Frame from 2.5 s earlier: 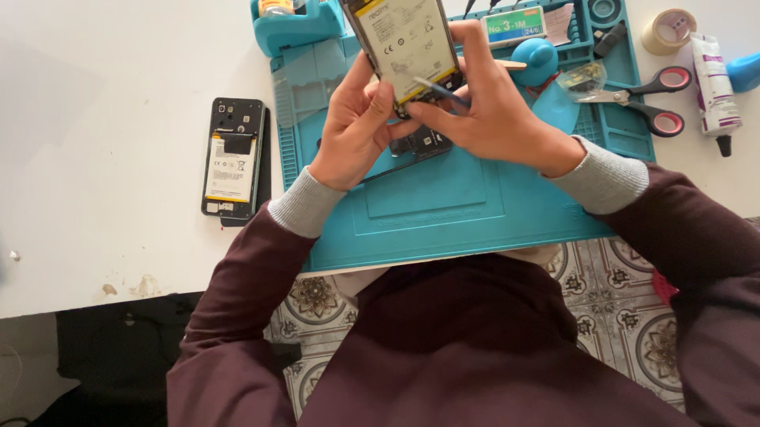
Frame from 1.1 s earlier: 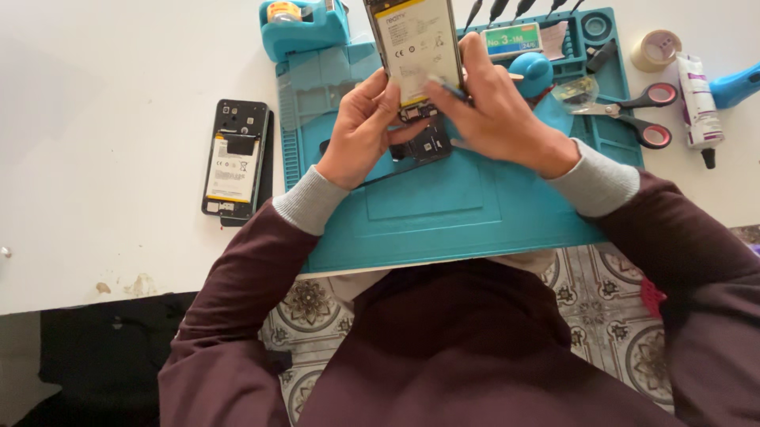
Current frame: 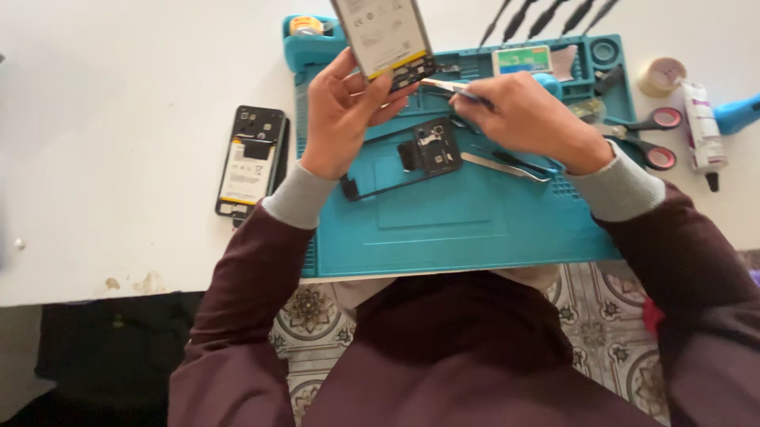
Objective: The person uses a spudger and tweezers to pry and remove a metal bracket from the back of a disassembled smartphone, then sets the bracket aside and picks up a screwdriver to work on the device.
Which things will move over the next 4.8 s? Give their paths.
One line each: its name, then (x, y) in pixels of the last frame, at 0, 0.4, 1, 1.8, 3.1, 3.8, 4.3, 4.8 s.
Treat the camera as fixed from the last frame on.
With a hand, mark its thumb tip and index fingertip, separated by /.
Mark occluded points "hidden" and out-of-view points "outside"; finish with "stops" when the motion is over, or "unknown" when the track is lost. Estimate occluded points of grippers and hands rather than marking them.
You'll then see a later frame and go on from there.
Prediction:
opened smartphone with white battery: (385, 33) (379, 37) (382, 30) (388, 32) (395, 34) (408, 46) (415, 54) (416, 58)
blue-handled spudger: (461, 93) (455, 108) (455, 105) (429, 173) (493, 58) (473, 76) (466, 86) (469, 82)
small silver and black bracket: hidden hidden (477, 116) (431, 115) (445, 94) (442, 117) (436, 123) (437, 129)
left hand: (386, 77)/(385, 40) (388, 87)/(363, 31) (395, 89)/(377, 30) (385, 78)/(381, 40) (423, 115)/(390, 39) (429, 124)/(412, 54) (421, 114)/(413, 55) (423, 116)/(416, 64)
right hand: (456, 104)/(459, 103) (467, 126)/(461, 110) (480, 124)/(492, 118) (447, 132)/(438, 119) (454, 92)/(478, 53) (443, 112)/(453, 93) (442, 115)/(451, 99) (441, 123)/(451, 99)

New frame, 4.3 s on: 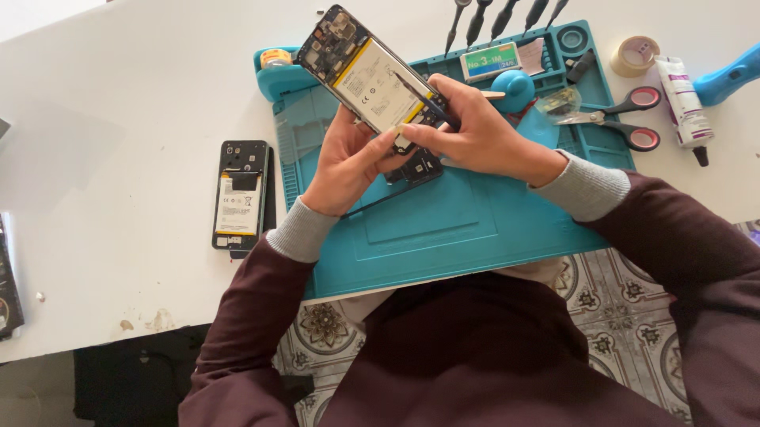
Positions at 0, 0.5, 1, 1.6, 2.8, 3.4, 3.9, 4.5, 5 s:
left hand: (387, 135)/(374, 78) (390, 136)/(377, 87) (398, 145)/(381, 81) (398, 148)/(358, 75) (394, 142)/(337, 80) (398, 143)/(346, 78) (400, 145)/(347, 80) (386, 138)/(342, 74) (387, 136)/(345, 74)
right hand: (407, 133)/(415, 116) (407, 141)/(416, 115) (409, 138)/(411, 113) (410, 134)/(409, 112) (411, 132)/(407, 107) (410, 133)/(407, 113) (413, 122)/(406, 112) stops

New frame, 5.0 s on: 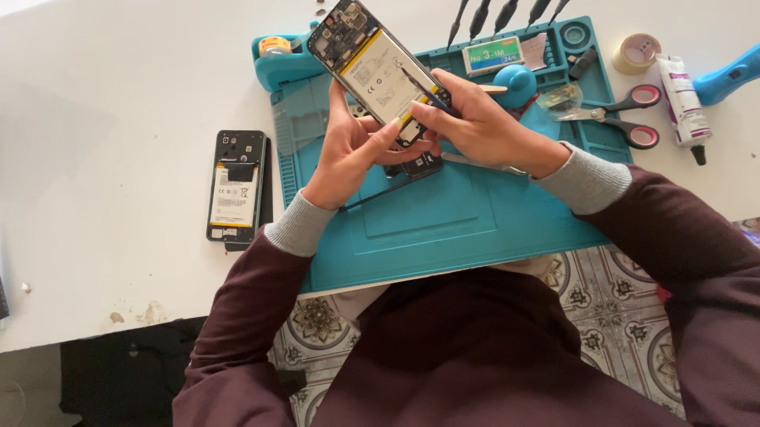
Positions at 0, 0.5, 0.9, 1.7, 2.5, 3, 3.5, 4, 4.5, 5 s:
blue-handled spudger: (429, 94) (430, 98) (428, 95) (431, 95) (423, 109) (424, 104) (426, 106) (424, 103) (425, 106) (433, 95)
left hand: (392, 125)/(349, 62) (398, 129)/(346, 64) (400, 134)/(350, 60) (401, 136)/(365, 70) (409, 141)/(372, 76) (405, 138)/(367, 72) (406, 136)/(372, 72) (404, 134)/(372, 69) (397, 129)/(379, 80) (397, 131)/(374, 72)
right hand: (416, 112)/(413, 109) (412, 122)/(406, 103) (412, 123)/(405, 102) (410, 127)/(411, 106) (409, 133)/(412, 114) (415, 124)/(409, 115) (418, 123)/(410, 112) (417, 121)/(408, 117) (415, 123)/(406, 117) (419, 116)/(408, 107)

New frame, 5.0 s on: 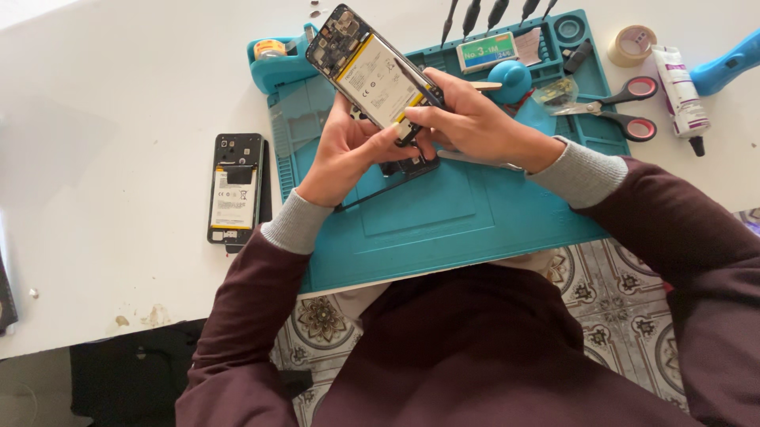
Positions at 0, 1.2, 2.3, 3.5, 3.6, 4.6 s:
blue-handled spudger: (425, 91) (413, 111) (418, 97) (427, 75) (425, 73) (424, 91)
left hand: (390, 129)/(366, 70) (398, 133)/(368, 77) (398, 140)/(371, 75) (397, 137)/(370, 77) (395, 135)/(372, 80) (370, 111)/(347, 59)
right hand: (412, 113)/(401, 104) (406, 127)/(407, 113) (410, 120)/(408, 110) (422, 102)/(411, 115) (419, 107)/(410, 117) (408, 116)/(407, 114)

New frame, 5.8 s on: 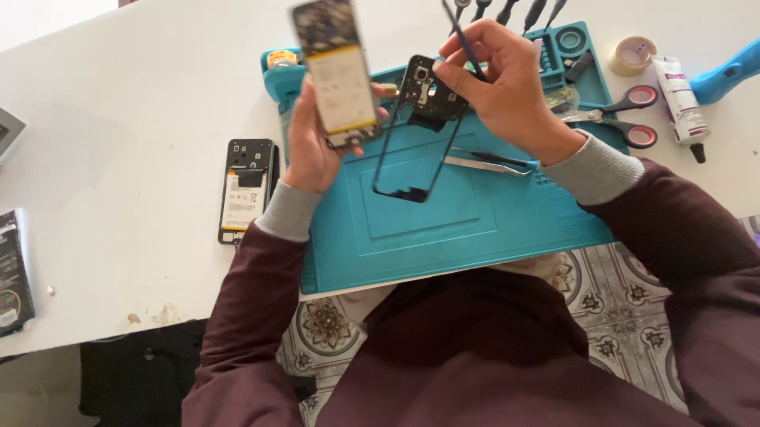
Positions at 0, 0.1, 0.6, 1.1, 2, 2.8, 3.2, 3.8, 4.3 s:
opened smartphone with white battery: (337, 74) (368, 88) (416, 124) (412, 122) (370, 80) (332, 66) (322, 62) (353, 56) (361, 57)
blue-handled spudger: (464, 42) (468, 38) (485, 35) (460, 47) (414, 92) (439, 83) (399, 180) (406, 171) (406, 171)
black plastic phone midframe: (419, 128) (417, 124) (418, 118) (411, 121) (370, 80) (332, 66) (322, 62) (353, 56) (361, 57)
small silver and black bracket: (344, 139) (356, 152) (378, 186) (381, 181) (404, 136) (377, 112) (372, 100) (413, 90) (419, 82)
left hand: (301, 82)/(355, 68) (348, 96)/(375, 84) (395, 137)/(417, 117) (383, 128)/(410, 101) (366, 113)/(365, 77) (340, 94)/(330, 68) (330, 93)/(308, 55) (337, 91)/(343, 70) (287, 67)/(317, 59)
right hand: (436, 65)/(446, 54) (445, 65)/(450, 52) (452, 49)/(457, 34) (437, 63)/(435, 29) (399, 157)/(415, 71) (416, 96)/(430, 71) (395, 190)/(404, 175) (416, 100)/(412, 110) (421, 91)/(414, 100)

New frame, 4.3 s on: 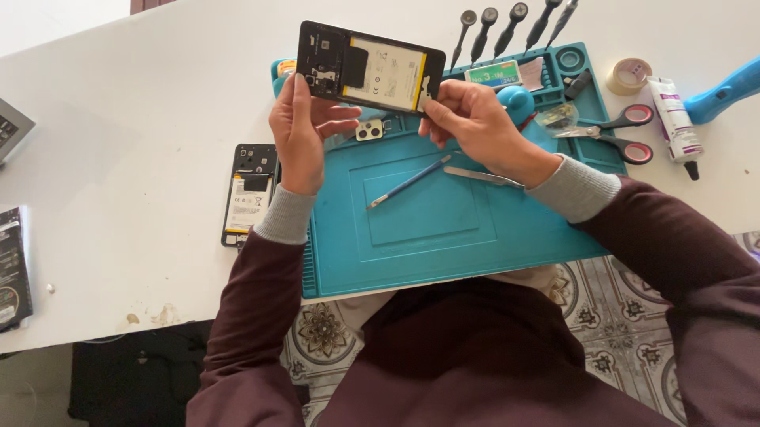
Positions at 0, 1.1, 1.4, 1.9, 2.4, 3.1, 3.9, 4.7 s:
opened smartphone with white battery: (370, 69) (375, 70) (375, 69) (377, 66) (369, 72) (372, 73) (385, 78) (401, 129)
black plastic phone midframe: (370, 69) (375, 70) (375, 69) (377, 66) (369, 72) (372, 73) (385, 78) (401, 129)
small silver and black bracket: (425, 95) (430, 90) (432, 87) (433, 86) (422, 97) (426, 95) (441, 70) (438, 84)
left hand: (299, 76)/(328, 70) (298, 75)/(334, 81) (299, 80)/(333, 75) (300, 82)/(334, 72) (358, 102)/(318, 66) (365, 105)/(369, 90) (365, 115)/(372, 101) (339, 108)/(396, 110)
right hand: (427, 103)/(419, 111) (431, 98)/(430, 110) (438, 90)/(429, 99) (439, 87)/(441, 106) (417, 120)/(420, 113) (425, 107)/(418, 121) (458, 66)/(448, 102) (457, 67)/(448, 101)

